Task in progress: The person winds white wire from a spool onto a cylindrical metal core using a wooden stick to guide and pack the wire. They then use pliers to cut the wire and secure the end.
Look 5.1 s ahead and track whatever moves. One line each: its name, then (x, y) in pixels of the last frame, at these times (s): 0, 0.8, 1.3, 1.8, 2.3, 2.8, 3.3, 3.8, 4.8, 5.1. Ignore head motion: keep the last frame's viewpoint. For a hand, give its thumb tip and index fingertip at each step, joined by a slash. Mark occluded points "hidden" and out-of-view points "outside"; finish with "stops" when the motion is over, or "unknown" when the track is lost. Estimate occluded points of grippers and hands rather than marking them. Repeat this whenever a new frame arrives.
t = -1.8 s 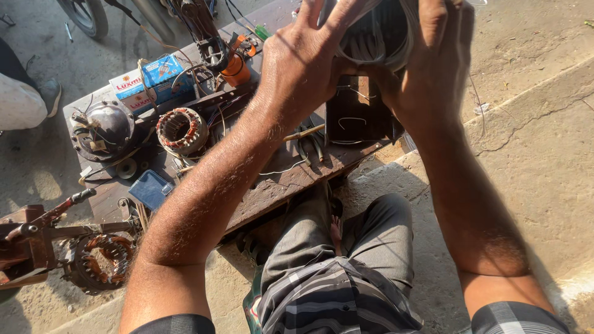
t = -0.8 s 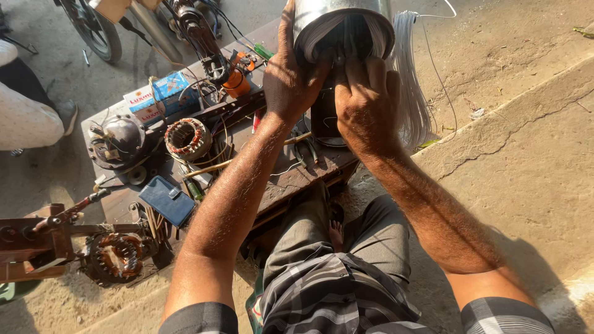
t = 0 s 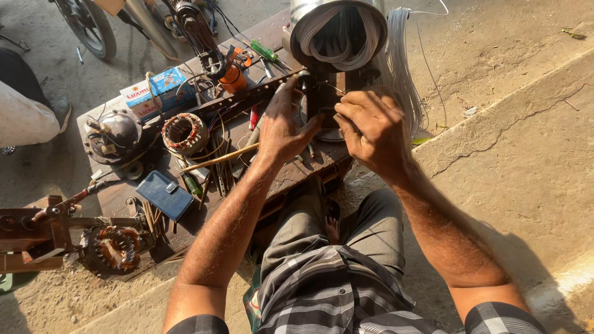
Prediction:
shiny metal cylinder (motor stator) with white windings: (338, 28) (344, 16) (377, 21) (392, 32) (369, 39) (377, 44) (363, 50) stops
looped bundle of white wire: (402, 74) (308, 94) (272, 62) (278, 65) (277, 50) (285, 29) (289, 68) stops
loose white wire lead: hidden (366, 179) (366, 179) (366, 179) (366, 179) (341, 136) (347, 103) (344, 104) (352, 96) (348, 144)
left hand: (322, 115)/(296, 68) (271, 8)/outside (402, 72)/outside (380, 55)/(369, 9) (344, 63)/(331, 12) (345, 56)/(366, 7) (342, 110)/(338, 101) (352, 107)/(344, 88) (355, 117)/(339, 94) (352, 118)/(348, 89)
right hand: (341, 115)/(343, 110) (513, 99)/(522, 95) (379, 126)/(380, 122) (362, 141)/(354, 139) (380, 129)/(388, 116) (380, 108)/(386, 98) (405, 95)/(401, 85) (366, 101)/(365, 91) (366, 100)/(367, 98) (358, 160)/(360, 159)

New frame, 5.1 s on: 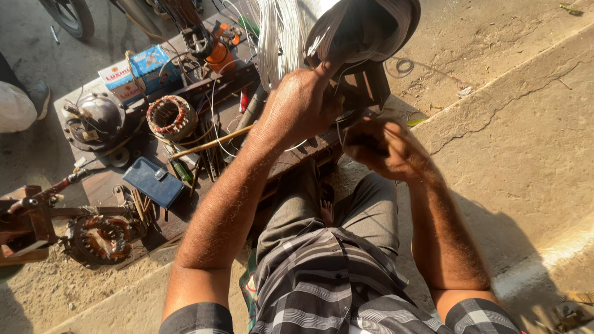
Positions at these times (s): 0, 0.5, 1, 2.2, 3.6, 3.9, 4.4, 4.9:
loose white wire lead: (340, 125) (331, 118) (333, 99) (247, 161) (321, 155) (328, 156) (348, 124) (344, 133)
left hand: (344, 97)/(340, 65) (334, 95)/(336, 75) (342, 110)/(331, 78) (350, 116)/(327, 73) (326, 99)/(340, 78) (325, 100)/(343, 84) (345, 111)/(350, 99) (339, 106)/(349, 100)
right hand: (350, 141)/(352, 140) (350, 105)/(351, 101) (395, 71)/(391, 62) (366, 35)/(379, 48) (346, 107)/(345, 92) (336, 111)/(339, 103) (407, 115)/(404, 119) (357, 152)/(364, 155)

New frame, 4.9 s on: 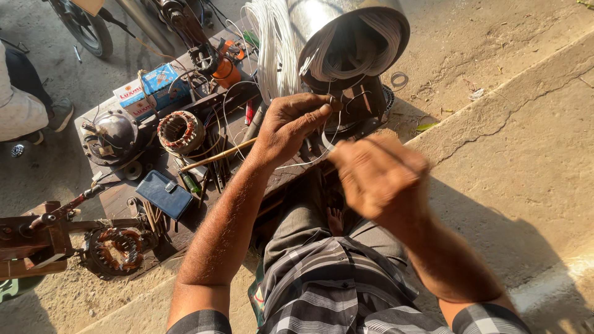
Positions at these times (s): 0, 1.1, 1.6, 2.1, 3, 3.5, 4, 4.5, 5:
shiny metal cylinder (motor stator) with white windings: (349, 33) (349, 33) (349, 33) (349, 33) (349, 33) (342, 28) (326, 33) (345, 34) (354, 33)
loose white wire lead: (332, 137) (332, 126) (333, 107) (335, 111) (333, 106) (348, 119) stops
left hand: (324, 112)/(335, 106) (326, 113)/(333, 109) (319, 112)/(333, 107) (319, 116)/(335, 107) (321, 108)/(316, 106) (336, 63)/(272, 21) (318, 63)/(271, 7) (332, 56)/(279, 17) (336, 51)/(282, 14)
right hand: (341, 155)/(349, 158) (348, 96)/(352, 93) (331, 130)/(336, 121) (339, 120)/(337, 99) (347, 107)/(348, 99) (343, 87)/(347, 76) (328, 94)/(339, 84) (338, 86)/(352, 80) (380, 61)/(393, 76)

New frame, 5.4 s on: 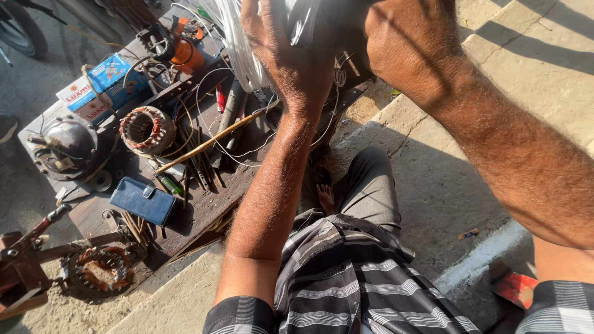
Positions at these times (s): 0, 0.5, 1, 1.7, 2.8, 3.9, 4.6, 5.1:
shiny metal cylinder (motor stator) with white windings: (332, 17) (331, 17) (334, 7) (327, 3) (324, 13) stops
dark-handled pliers: hidden hidden hidden hidden hidden (279, 126) (268, 156) (291, 181)
left hand: (333, 14)/outside (330, 21)/outside (322, 29)/outside (309, 27)/outside (316, 220)/(313, 216) (275, 136)/(258, 122) (253, 168)/(252, 146) (280, 200)/(292, 171)
right hand: (380, 21)/(389, 38) (363, 31)/(364, 36) (342, 48)/(343, 46) (326, 52)/(327, 46) (361, 207)/(367, 195) (335, 216)/(337, 203) (327, 207)/(329, 198) (324, 208)/(326, 192)

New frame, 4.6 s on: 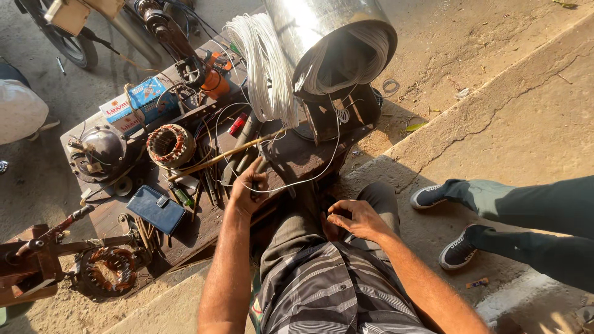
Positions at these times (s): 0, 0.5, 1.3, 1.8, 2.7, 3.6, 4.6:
shiny metal cylinder (motor stator) with white windings: (332, 39) (332, 39) (332, 39) (342, 32) (340, 23) (334, 26) (326, 24)
dark-handled pliers: (277, 167) (295, 192) (383, 167) (359, 123) (368, 104) (362, 101) (353, 107)
left hand: (261, 176)/(263, 156) (282, 208)/(297, 182) (321, 117)/(320, 76) (338, 70)/(378, 9) (350, 82)/(377, 11) (347, 58)/(373, 13) (328, 62)/(365, 9)
right hand: (328, 220)/(331, 212) (325, 221)/(329, 206) (386, 216)/(367, 180) (373, 166)/(346, 124) (367, 143)/(355, 110) (351, 147)/(369, 155) (341, 159)/(349, 139)

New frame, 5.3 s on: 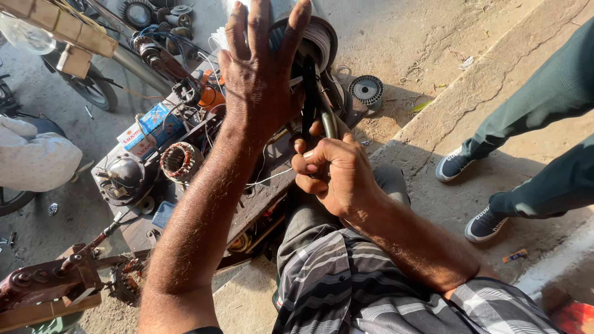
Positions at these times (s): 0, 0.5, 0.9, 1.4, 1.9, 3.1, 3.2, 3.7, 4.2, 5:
shiny metal cylinder (motor stator) with white windings: (283, 35) (288, 32) (275, 34) (280, 32) (291, 35) (297, 63) stops
dark-handled pliers: (314, 102) (275, 160) (311, 115) (320, 107) (332, 131) (366, 203) (359, 197) (352, 204) (337, 208) (314, 171)
flat pale wooden wedge: hidden hidden hidden hidden (312, 66) (313, 177) (312, 175) (313, 161) (274, 166) (263, 127)
left hand: (300, 81)/(300, 3) (300, 89)/(295, 11) (281, 78)/(288, 14) (293, 75)/(293, 13) (294, 74)/(294, 5) (185, 158)/(169, 151) (201, 175)/(193, 170) (298, 198)/(292, 187) (312, 193)/(306, 173) (296, 152)/(280, 135)
right hand: (312, 157)/(318, 130) (278, 219)/(277, 197) (323, 163)/(302, 143) (326, 145)/(309, 128) (333, 185)/(337, 166) (383, 221)/(382, 216) (376, 215)/(374, 208) (360, 220)/(360, 217) (340, 220)/(340, 218) (316, 178)/(313, 175)

